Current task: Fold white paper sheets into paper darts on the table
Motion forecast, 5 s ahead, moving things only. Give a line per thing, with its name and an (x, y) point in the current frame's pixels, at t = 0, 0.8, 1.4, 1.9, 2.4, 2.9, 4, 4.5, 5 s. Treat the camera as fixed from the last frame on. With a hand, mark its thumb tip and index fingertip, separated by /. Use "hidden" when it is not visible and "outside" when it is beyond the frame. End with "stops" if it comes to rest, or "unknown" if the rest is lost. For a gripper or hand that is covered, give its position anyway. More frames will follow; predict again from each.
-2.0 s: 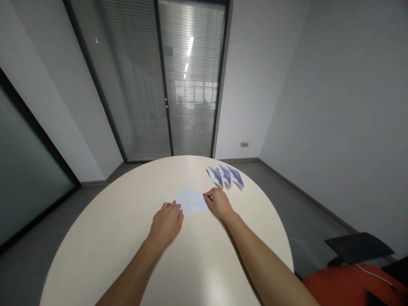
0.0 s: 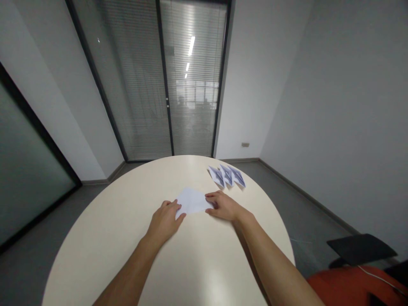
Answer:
folded white paper sheet: (192, 201) (192, 201) (192, 201) (192, 201) (191, 198) (190, 198) (192, 196) (192, 192) (191, 195)
left hand: (183, 213)/(182, 209) (183, 213)/(182, 208) (182, 214)/(182, 207) (182, 214)/(182, 207) (178, 210)/(180, 204) (171, 202)/(171, 196) (175, 210)/(184, 204) (187, 216)/(190, 202) (187, 212)/(189, 204)
right hand: (207, 212)/(208, 210) (206, 210)/(206, 204) (205, 211)/(205, 203) (205, 210)/(206, 204) (204, 203)/(205, 204) (209, 196)/(205, 196) (209, 196)/(208, 187) (194, 211)/(189, 199) (200, 203)/(198, 199)

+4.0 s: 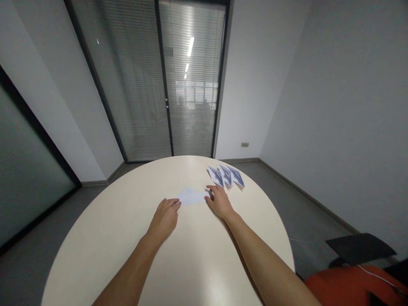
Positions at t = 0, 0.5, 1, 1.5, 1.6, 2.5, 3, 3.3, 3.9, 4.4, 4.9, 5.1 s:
folded white paper sheet: (191, 196) (191, 192) (190, 196) (188, 203) (189, 204) (189, 208) (188, 205) (188, 205) (188, 200) (189, 200) (192, 204) (191, 204)
left hand: (174, 210)/(183, 205) (186, 216)/(189, 203) (186, 213)/(188, 204) (185, 211)/(185, 202) (185, 211)/(186, 202) (188, 216)/(189, 207) (187, 214)/(189, 209) (188, 216)/(189, 210) (185, 214)/(190, 209) (186, 212)/(189, 210) (186, 209)/(190, 211) (184, 207)/(187, 208)
right hand: (207, 196)/(207, 187) (193, 211)/(188, 199) (199, 204)/(197, 199) (198, 208)/(193, 208) (198, 208)/(192, 209) (199, 209)/(194, 203) (198, 210)/(194, 205) (196, 209)/(193, 204) (196, 212)/(191, 206) (193, 208)/(192, 210) (198, 208)/(194, 204) (198, 205)/(196, 204)

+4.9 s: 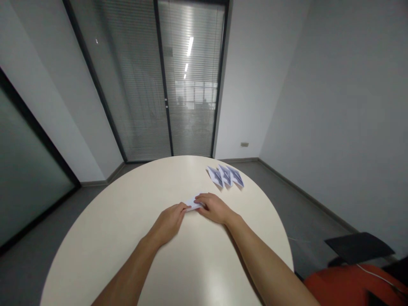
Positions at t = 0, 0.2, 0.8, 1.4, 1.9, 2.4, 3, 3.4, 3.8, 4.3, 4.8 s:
left hand: (185, 210)/(189, 212) (183, 208)/(186, 209) (179, 205)/(180, 207) (178, 202)/(177, 203) (174, 208)/(173, 199) (171, 210)/(173, 199) (185, 214)/(192, 209) (191, 217)/(194, 209) (191, 216)/(193, 207) (192, 216)/(192, 206) (189, 214)/(191, 205)
right hand: (198, 209)/(193, 205) (197, 205)/(195, 205) (197, 203)/(198, 202) (201, 197)/(199, 194) (205, 201)/(202, 191) (206, 201)/(203, 192) (206, 201)/(203, 195) (206, 199)/(202, 195) (204, 202)/(199, 198) (205, 201)/(203, 205) (205, 201)/(203, 203)

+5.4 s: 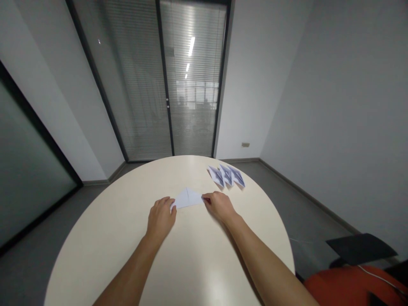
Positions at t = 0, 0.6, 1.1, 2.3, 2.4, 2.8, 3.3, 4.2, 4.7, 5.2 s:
left hand: (172, 206)/(174, 201) (171, 206)/(172, 197) (171, 206)/(176, 203) (175, 209)/(176, 209) stops

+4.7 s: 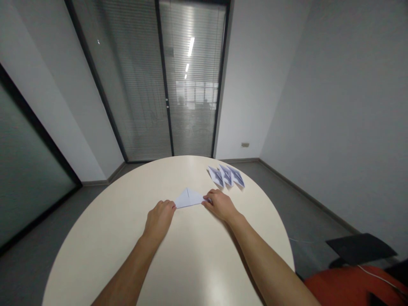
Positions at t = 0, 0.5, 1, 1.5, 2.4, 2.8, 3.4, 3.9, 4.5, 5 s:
left hand: (174, 207)/(174, 210) (174, 206)/(174, 209) (174, 206)/(174, 209) (174, 206)/(174, 209) (177, 206)/(179, 207) (182, 208)/(181, 199) (180, 207)/(182, 195) (178, 208)/(186, 199) (185, 210)/(186, 203) (186, 213)/(188, 205)
right hand: (204, 201)/(205, 202) (203, 201)/(203, 199) (203, 197)/(203, 200) (208, 198)/(204, 194) (211, 191)/(204, 188) (206, 192)/(196, 188) (195, 202)/(187, 195) (193, 210)/(186, 205) (196, 214)/(192, 213) (194, 218)/(188, 205)

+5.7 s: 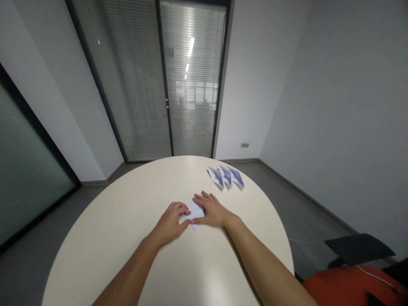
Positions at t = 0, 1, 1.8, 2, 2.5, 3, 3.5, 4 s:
folded white paper sheet: (194, 212) (194, 211) (194, 210) (192, 208) (192, 206) stops
left hand: (188, 220)/(191, 215) (188, 220)/(192, 210) (187, 218)/(192, 208) (184, 216)/(189, 206) (184, 213)/(187, 204) (185, 213)/(187, 204) (185, 212)/(187, 204) (185, 212)/(189, 209)

